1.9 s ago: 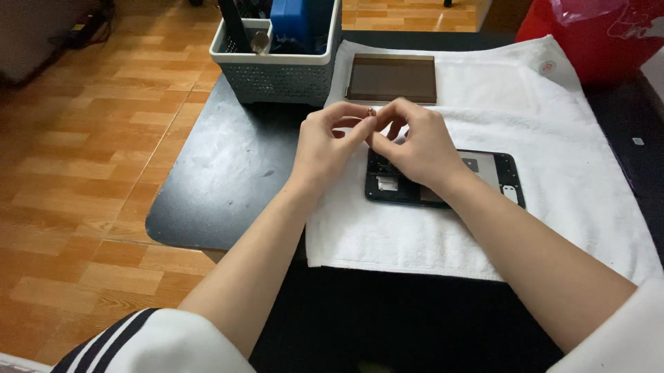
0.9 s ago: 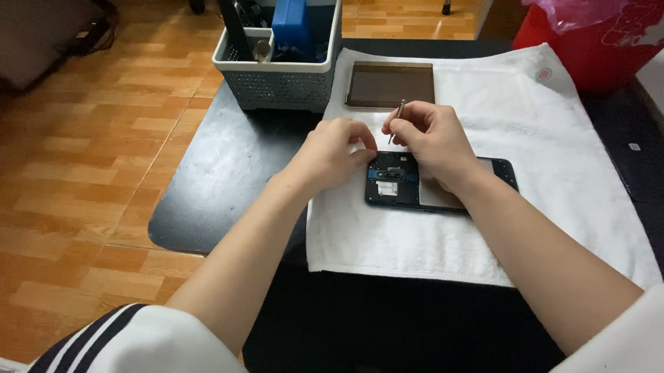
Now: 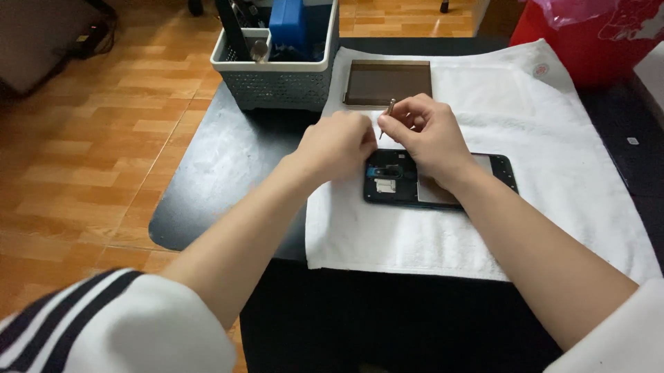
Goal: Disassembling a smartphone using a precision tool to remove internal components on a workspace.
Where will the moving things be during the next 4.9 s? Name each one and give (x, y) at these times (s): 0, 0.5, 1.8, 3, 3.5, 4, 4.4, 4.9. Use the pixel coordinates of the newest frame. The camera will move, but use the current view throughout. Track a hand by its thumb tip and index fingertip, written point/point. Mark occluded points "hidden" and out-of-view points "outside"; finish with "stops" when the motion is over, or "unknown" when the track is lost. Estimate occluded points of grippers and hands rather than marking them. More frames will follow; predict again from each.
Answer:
small metal precision screwdriver: (387, 117) (375, 125) (375, 128) (376, 133) (376, 131) (375, 129) (368, 131) (373, 130)
left hand: (367, 147)/(365, 146) (365, 147)/(371, 140) (362, 148)/(366, 137) (381, 116)/(385, 102) (390, 119)/(378, 109) (352, 143)/(363, 134) (374, 152)/(373, 130) (368, 156)/(374, 126)
right hand: (380, 119)/(383, 118) (367, 126)/(376, 132) (364, 131)/(378, 137) (378, 139)/(368, 141) (369, 141)/(373, 136) (370, 144)/(370, 140) (368, 150)/(362, 146) (375, 143)/(366, 148)

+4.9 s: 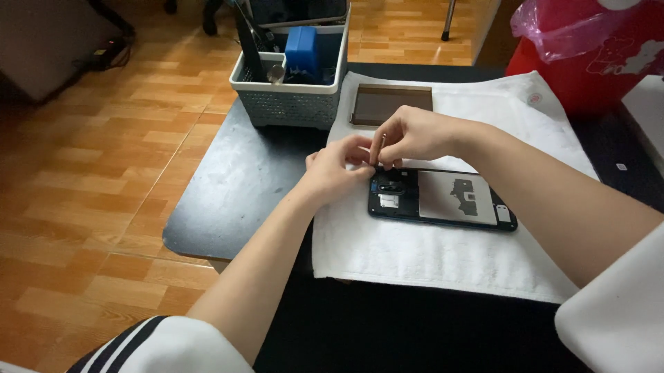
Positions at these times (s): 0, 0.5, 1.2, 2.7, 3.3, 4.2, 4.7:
small metal precision screwdriver: (381, 148) hidden hidden (417, 145) (411, 157) (415, 155) (427, 149)
left hand: (375, 172)/(381, 144) (374, 172)/(375, 146) (373, 168)/(377, 162) (373, 169)/(376, 167) (374, 166)/(377, 165) (378, 168)/(379, 167) (382, 165)/(393, 165)
right hand: (383, 160)/(374, 165) (358, 153)/(367, 165) (426, 174)/(442, 171) (427, 146)/(403, 137) (405, 131)/(400, 146) (407, 134)/(404, 150) (421, 143)/(420, 149)

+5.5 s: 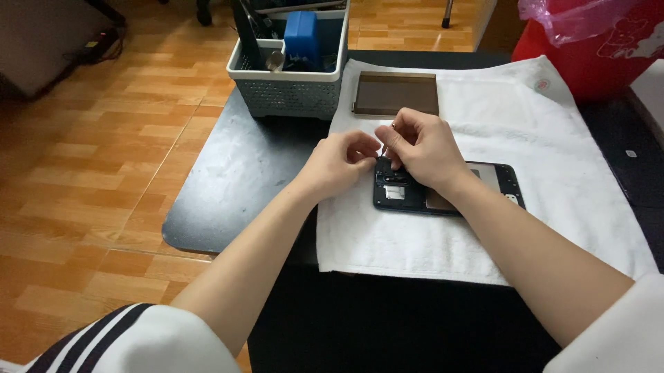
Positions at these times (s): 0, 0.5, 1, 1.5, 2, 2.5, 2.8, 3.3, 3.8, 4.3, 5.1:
small metal precision screwdriver: (387, 142) (383, 148) (383, 150) (387, 153) (422, 137) (427, 137) (427, 136) (427, 138) (431, 135) (429, 136) (385, 154)
left hand: (373, 163)/(379, 149) (373, 164)/(377, 150) (374, 165)/(379, 156) (375, 165)/(382, 157) (376, 157)/(373, 160) (370, 151)/(375, 156) (372, 146)/(366, 159) (391, 116)/(385, 112) (364, 103)/(367, 85) (375, 107)/(380, 101) (362, 171)/(373, 163)
right hand: (377, 127)/(387, 145) (372, 131)/(383, 146) (386, 139)/(382, 148) (397, 145)/(378, 149) (433, 134)/(419, 133) (435, 134)/(422, 132) (435, 134)/(422, 133) (436, 134)/(423, 131) (433, 138)/(424, 130) (428, 146)/(423, 135) (374, 142)/(381, 151)

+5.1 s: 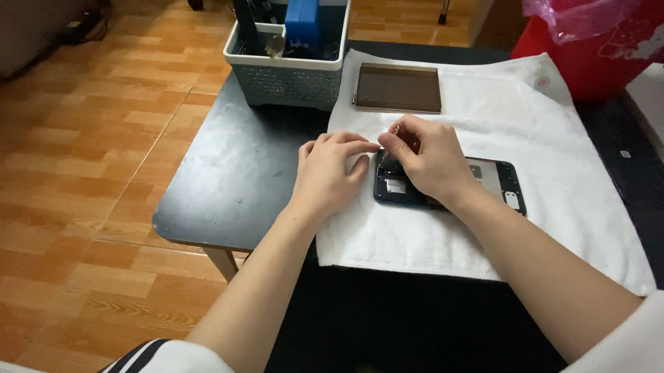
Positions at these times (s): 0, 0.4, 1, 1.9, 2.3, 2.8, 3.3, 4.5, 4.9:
small metal precision screwdriver: (390, 145) (391, 137) (390, 138) (384, 143) (389, 130) (390, 142) (392, 132) (396, 136) (392, 141)
left hand: (366, 162)/(376, 154) (366, 160)/(374, 152) (365, 159)/(374, 153) (366, 159)/(373, 146) (394, 134)/(407, 111) (398, 128)/(403, 124) (409, 131)/(401, 128) (403, 128)/(411, 119) (396, 133)/(398, 129)
right hand: (379, 133)/(385, 143) (376, 135)/(393, 149) (375, 135)/(394, 150) (370, 141)/(389, 155) (372, 142)/(382, 154) (370, 150)/(384, 156) (378, 146)/(387, 151) stops

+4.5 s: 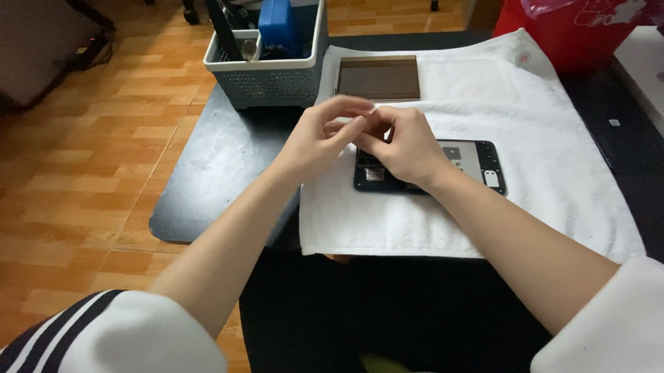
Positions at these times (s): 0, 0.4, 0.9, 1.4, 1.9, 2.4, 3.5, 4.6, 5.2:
small metal precision screwdriver: (366, 124) (364, 130) (365, 125) (363, 130) (364, 129) (375, 125) (380, 122) (393, 115) (381, 118)
left hand: (369, 115)/(377, 106) (365, 122)/(368, 117) (366, 117)/(374, 113) (366, 124)/(363, 121) (342, 148)/(348, 141) (355, 154)/(356, 152) (354, 146)/(354, 150) (341, 89)/(338, 93) (348, 127)/(360, 126)
right hand: (349, 137)/(358, 137) (348, 136)/(353, 138) (348, 140)/(354, 140) (351, 141)/(360, 131) (358, 136)/(357, 135) (369, 129)/(365, 124) (377, 123)/(373, 120) (392, 114)/(386, 119) (372, 114)/(381, 123)

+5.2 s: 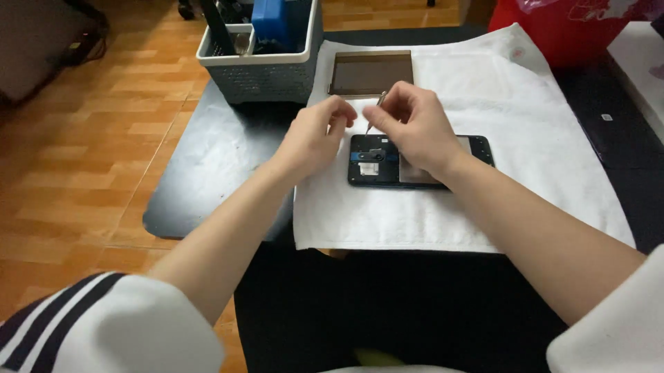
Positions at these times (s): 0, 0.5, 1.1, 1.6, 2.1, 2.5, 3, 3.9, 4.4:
small metal precision screwdriver: (376, 112) (359, 135) (355, 147) (354, 155) (351, 157) (352, 158) (354, 154) (352, 147) (350, 152)
left hand: (343, 121)/(355, 120) (345, 139)/(360, 127) (344, 135)/(358, 129) (340, 132)/(354, 127) (343, 132)/(356, 127) (343, 134)/(355, 126) (351, 153)/(365, 139) (369, 143)/(373, 127) (351, 145)/(353, 139)
right hand: (367, 108)/(375, 116) (350, 139)/(362, 151) (345, 152)/(359, 163) (345, 162)/(360, 170) (346, 165)/(359, 170) (348, 164)/(359, 173) (355, 164)/(359, 178) (346, 167)/(352, 171) (344, 170)/(350, 163)

